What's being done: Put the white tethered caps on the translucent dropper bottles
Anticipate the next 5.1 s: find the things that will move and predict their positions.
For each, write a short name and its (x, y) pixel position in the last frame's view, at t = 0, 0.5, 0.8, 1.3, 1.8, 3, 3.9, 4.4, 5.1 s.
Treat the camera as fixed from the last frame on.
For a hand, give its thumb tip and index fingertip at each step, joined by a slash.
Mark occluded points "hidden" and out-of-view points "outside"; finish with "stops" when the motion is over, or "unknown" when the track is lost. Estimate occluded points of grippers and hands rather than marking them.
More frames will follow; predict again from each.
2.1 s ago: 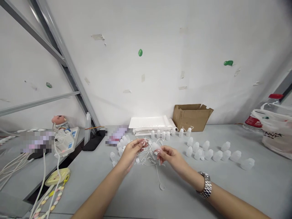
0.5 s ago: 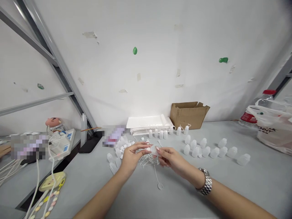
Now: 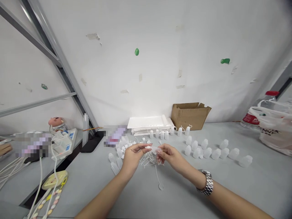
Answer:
translucent dropper bottle: (155, 150) (154, 149) (154, 150) (155, 153) (160, 138) (156, 151) (156, 152) (157, 146) (156, 151)
white tethered cap: (149, 147) (148, 146) (148, 146) (150, 148) (156, 135) (149, 149) (149, 150) (151, 143) (149, 148)
left hand: (150, 148)/(149, 146) (149, 147)/(148, 144) (149, 147)/(148, 145) (150, 148)/(150, 147) (144, 139)/(156, 148) (145, 142)/(148, 143) (147, 145)/(150, 144) (140, 138)/(145, 141) (145, 144)/(147, 151)
right hand: (157, 150)/(157, 153) (157, 150)/(157, 152) (157, 147)/(155, 153) (157, 149)/(158, 163) (164, 141)/(163, 146) (162, 155)/(158, 153) (161, 156)/(158, 156) (160, 148)/(161, 150) (159, 153)/(159, 155)

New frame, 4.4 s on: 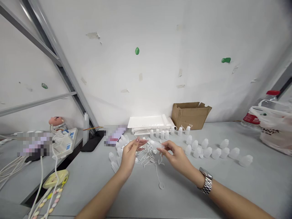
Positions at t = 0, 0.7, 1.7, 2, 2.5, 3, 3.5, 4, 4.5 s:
translucent dropper bottle: (157, 145) (156, 151) (150, 149) (156, 156) (198, 128) (192, 134) stops
white tethered cap: (151, 142) (149, 147) (149, 144) (155, 150) (199, 123) hidden hidden hidden hidden
translucent dropper bottle: (205, 144) (205, 144) (205, 144) (205, 144) (205, 144) (205, 144) (205, 144) (184, 133) (160, 154)
left hand: (140, 138)/(145, 141) (145, 143)/(147, 150) (152, 150)/(148, 156) (157, 160)/(156, 161) (144, 145)/(144, 143) (143, 145)/(144, 145) (143, 146)/(143, 148) (144, 155)/(144, 156) (147, 157)/(146, 157)
right hand: (160, 148)/(161, 149) (159, 153)/(159, 155) (158, 154)/(154, 151) (158, 152)/(155, 151) (202, 120)/(200, 123) (198, 125)/(198, 126) (200, 138)/(205, 140) (182, 136)/(182, 133) (159, 157)/(158, 157)

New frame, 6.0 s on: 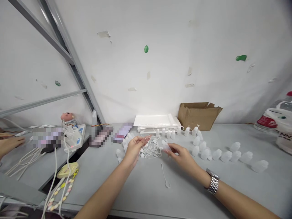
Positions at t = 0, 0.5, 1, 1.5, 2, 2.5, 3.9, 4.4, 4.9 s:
translucent dropper bottle: (166, 145) (161, 152) (162, 151) (163, 153) (164, 152) (164, 154) (160, 151) stops
left hand: (148, 138)/(145, 141) (156, 142)/(154, 147) (156, 143)/(154, 141) (160, 146)/(162, 144) (161, 147)/(165, 144) (163, 147)/(168, 148) (157, 144)/(158, 143) stops
right hand: (166, 149)/(166, 153) (160, 156)/(161, 159) (161, 155)/(162, 157) (163, 155)/(163, 155) (165, 155)/(163, 150) (159, 156)/(164, 166) (162, 151)/(162, 159) (165, 150)/(163, 160) (161, 151)/(160, 154)

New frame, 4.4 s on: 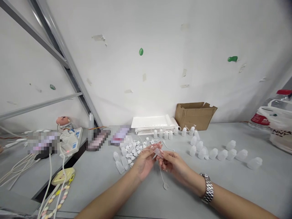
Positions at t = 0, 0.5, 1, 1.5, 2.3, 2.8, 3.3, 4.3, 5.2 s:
translucent dropper bottle: (158, 153) (159, 152) (159, 151) (159, 152) (159, 151) (159, 150) (165, 141) (161, 148) (160, 152)
white tethered cap: hidden hidden hidden hidden hidden hidden (140, 144) (148, 140) (152, 146)
left hand: (155, 146)/(158, 144) (154, 147)/(156, 145) (155, 146)/(158, 144) (155, 147)/(158, 143) (156, 147)/(160, 146) (156, 145)/(161, 145) (144, 145)/(143, 143) (146, 141)/(146, 139) (150, 144)/(150, 140)
right hand: (161, 151)/(160, 161) (158, 153)/(157, 156) (161, 155)/(161, 157) (161, 157)/(158, 156) (159, 151)/(160, 159) (159, 150)/(159, 159) (167, 143)/(168, 151) (161, 151)/(161, 153) (161, 155)/(161, 154)

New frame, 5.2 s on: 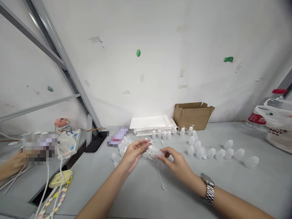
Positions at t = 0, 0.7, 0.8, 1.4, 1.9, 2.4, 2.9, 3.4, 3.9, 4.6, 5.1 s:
translucent dropper bottle: (158, 152) (157, 152) (158, 152) (157, 150) (157, 154) (156, 154) (159, 148) (162, 143) (158, 149) (159, 151) (159, 152)
white tethered cap: (150, 147) (151, 148) (151, 148) (151, 144) (151, 145) (152, 148) (154, 145) (158, 140) (153, 149) (153, 151) (154, 153)
left hand: (148, 144)/(148, 141) (152, 147)/(153, 146) (152, 147)/(154, 146) (151, 146)/(153, 143) (151, 146)/(153, 143) (152, 147)/(156, 146) (149, 143)/(155, 144) (152, 149)/(154, 148) (149, 146)/(150, 145) (151, 148)/(151, 148) (153, 150)/(152, 149)
right hand: (159, 156)/(159, 155) (159, 157)/(158, 153) (160, 157)/(158, 154) (159, 152)/(158, 152) (156, 156)/(158, 156) (157, 156)/(158, 160) (162, 147)/(162, 155) (166, 143)/(165, 145) (166, 150)/(162, 148) (164, 153)/(160, 150) (163, 153)/(160, 152)

